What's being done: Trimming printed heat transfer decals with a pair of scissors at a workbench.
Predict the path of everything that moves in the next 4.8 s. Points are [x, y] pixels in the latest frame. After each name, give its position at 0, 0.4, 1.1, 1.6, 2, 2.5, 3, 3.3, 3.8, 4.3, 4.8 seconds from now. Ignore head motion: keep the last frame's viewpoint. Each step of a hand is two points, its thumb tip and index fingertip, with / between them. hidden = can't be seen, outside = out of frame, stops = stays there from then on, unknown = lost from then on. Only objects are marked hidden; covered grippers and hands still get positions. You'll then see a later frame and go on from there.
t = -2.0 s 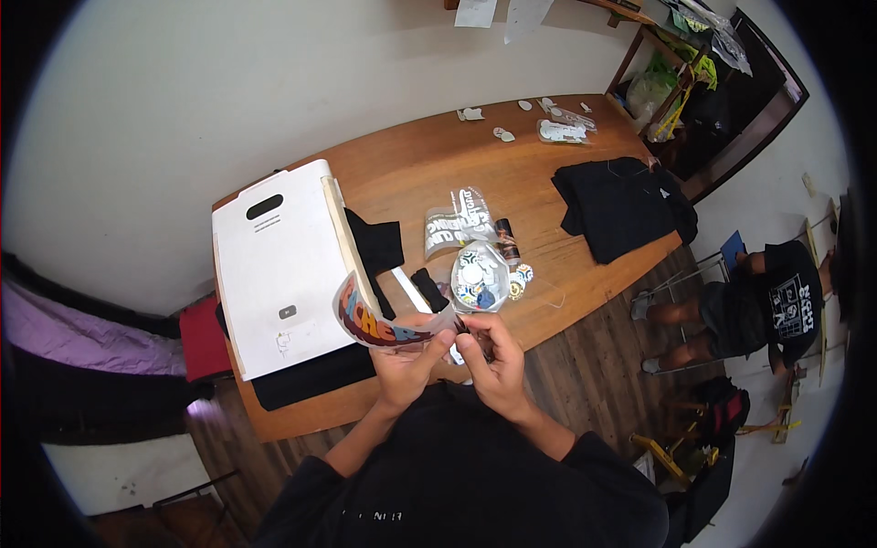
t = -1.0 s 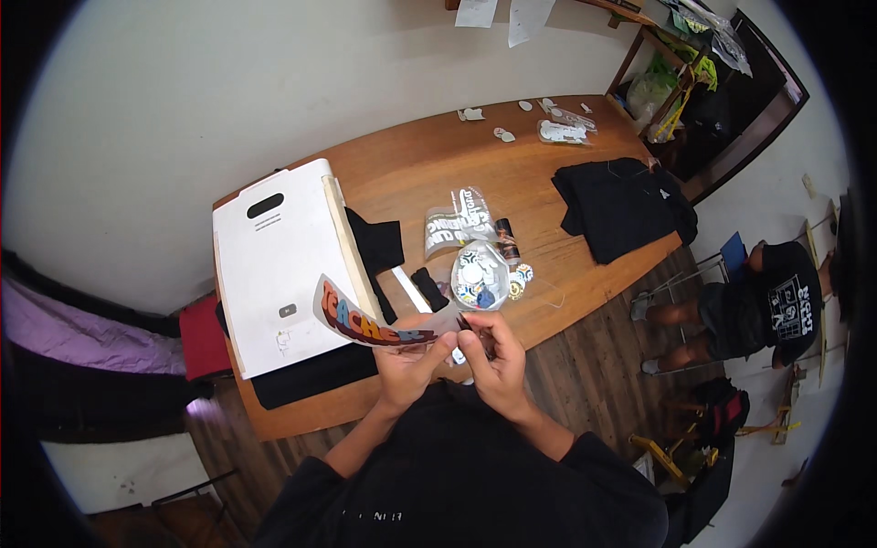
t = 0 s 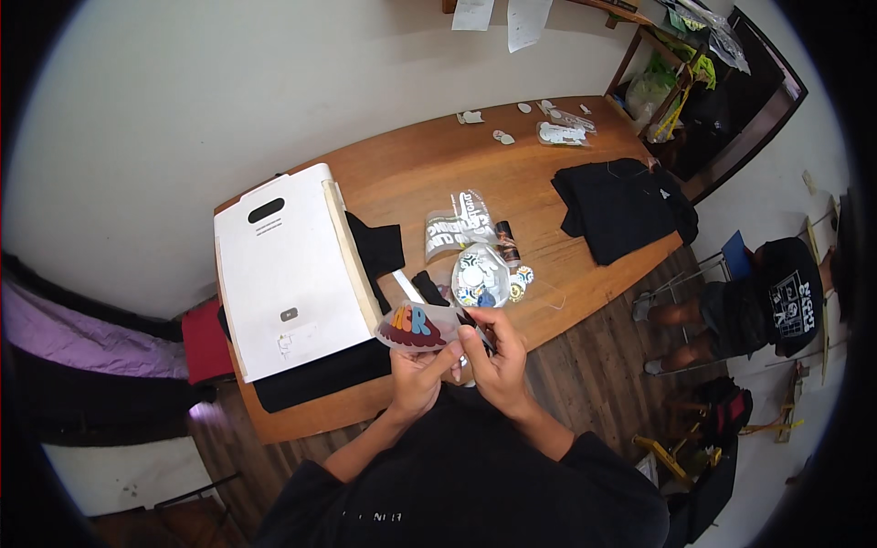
colorful TEACHER transfer decal: [411, 326] [410, 326] [400, 319] [410, 307] [376, 321] [376, 331] [374, 335] [376, 335] [377, 335] stops
small black snip scissors: [473, 326] [473, 324] [496, 279] [473, 318] [467, 314] [463, 334] stops
left hand: [451, 342]/[445, 324] [452, 342]/[448, 326] [436, 329]/[429, 314] [429, 325]/[424, 306] [419, 323]/[405, 310] [420, 327]/[405, 317] [420, 330]/[405, 320] [422, 329]/[409, 321] [423, 330]/[411, 321] [423, 332]/[409, 321] [432, 339]/[409, 316]
right hand: [457, 328]/[460, 312] [455, 326]/[460, 307] [485, 274]/[477, 268] [451, 322]/[451, 309] [461, 326]/[447, 300] [459, 343]/[448, 341] [451, 346]/[446, 341] stops

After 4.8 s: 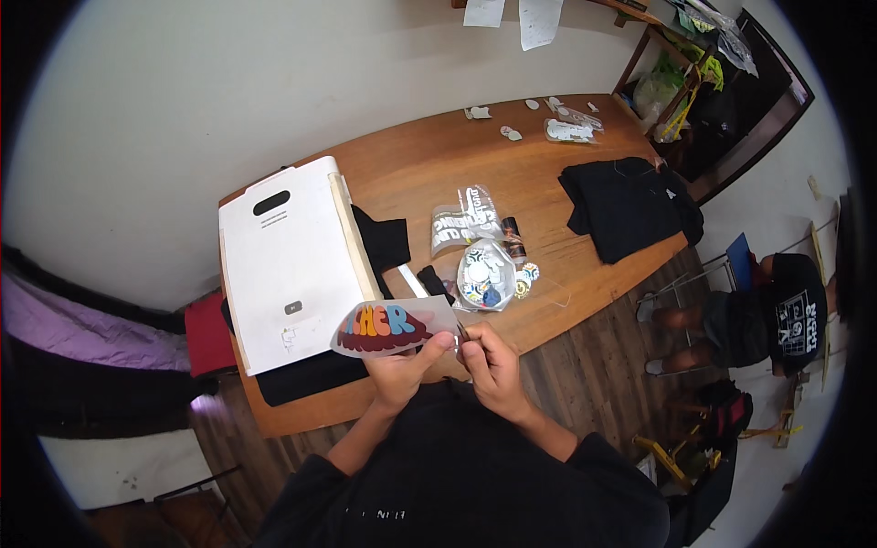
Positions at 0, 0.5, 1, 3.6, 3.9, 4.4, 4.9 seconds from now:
colorful TEACHER transfer decal: [386, 326] [386, 329] [394, 332] hidden [395, 341] [394, 341] [406, 348]
right hand: [457, 344]/[450, 337] [459, 336]/[452, 336] [463, 334]/[459, 328] [461, 348]/[457, 343] [461, 346]/[457, 343] [464, 340]/[460, 336] [469, 328]/[463, 326]

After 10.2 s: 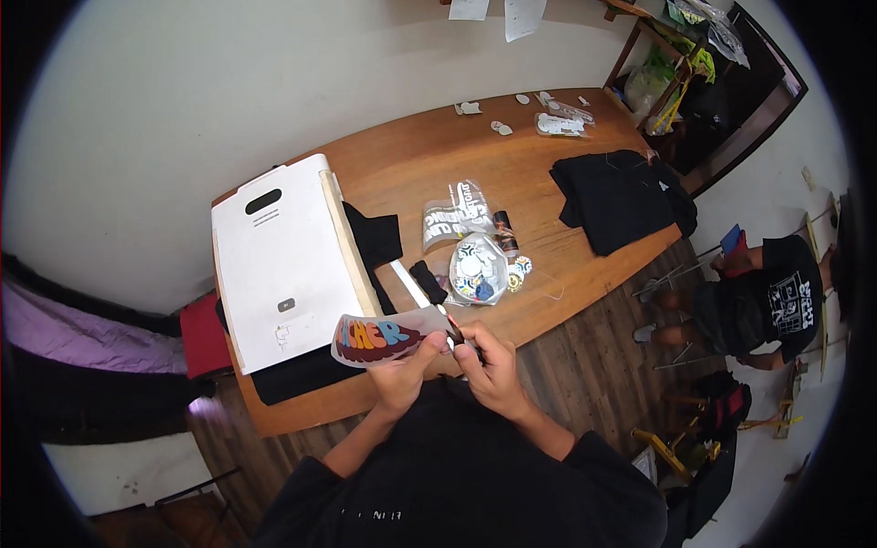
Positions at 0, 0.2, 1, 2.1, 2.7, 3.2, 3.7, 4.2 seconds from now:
colorful TEACHER transfer decal: [379, 339] [380, 339] [379, 340] [388, 337] [408, 325] [441, 305] [477, 276] [495, 302]
small black snip scissors: [456, 336] [457, 336] [458, 334] [461, 325] [489, 258] [511, 278] [559, 238] [550, 235]
right hand: [451, 345]/[449, 335] [448, 349]/[446, 337] [452, 345]/[448, 334] [456, 333]/[452, 329] [486, 268]/[475, 281] [487, 291]/[488, 291] [535, 240]/[531, 237] [529, 248]/[525, 245]

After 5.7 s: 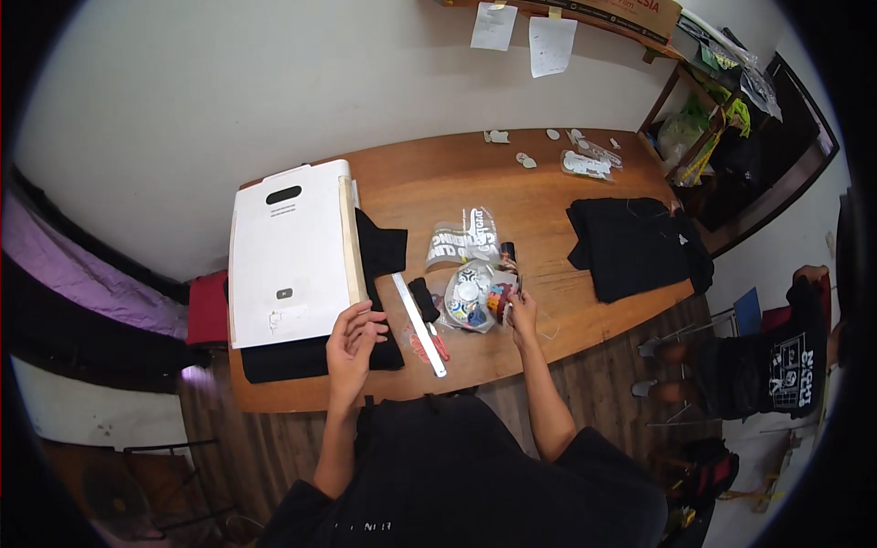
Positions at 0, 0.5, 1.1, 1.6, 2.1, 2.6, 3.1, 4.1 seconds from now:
colorful TEACHER transfer decal: [500, 297] [470, 294] stops
red-orange Mom transfer decal: [419, 348] [419, 348] [419, 348] [419, 348] [403, 290] [358, 331] [361, 323] [348, 326]
small black snip scissors: [519, 288] [508, 275] [415, 331] [416, 324] [458, 270] [478, 315] [510, 322] [450, 341]
left hand: [369, 320]/[365, 300] [317, 350]/[315, 334] [322, 356]/[322, 343] [316, 354]/[318, 341] [381, 362]/[384, 342] [398, 324]/[396, 305] [410, 323]/[410, 315] [408, 327]/[414, 322]
right hand: [505, 289]/[506, 290] [490, 277]/[493, 274] [409, 339]/[408, 320] [413, 329]/[411, 317] [435, 274]/[435, 276] [436, 327]/[441, 309] [494, 327]/[493, 312] [437, 351]/[440, 325]

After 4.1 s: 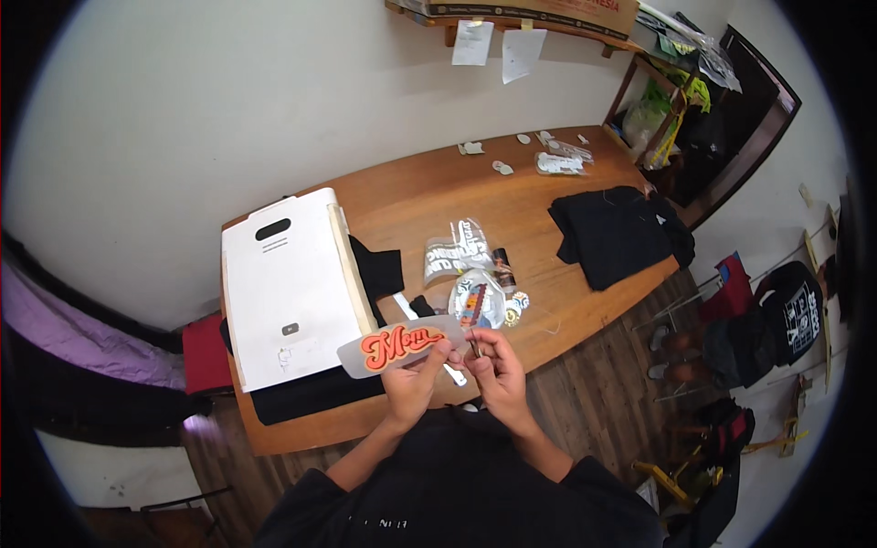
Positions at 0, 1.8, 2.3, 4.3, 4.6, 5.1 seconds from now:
red-orange Mom transfer decal: [401, 345] [322, 307] [328, 312] [351, 321] stops
small black snip scissors: [476, 348] hidden [453, 345] [465, 338] stops
left hand: [434, 342]/[437, 337] [418, 342]/[417, 334] [423, 345]/[417, 335] [437, 353]/[437, 345] [440, 356]/[441, 347] [440, 359]/[440, 352]

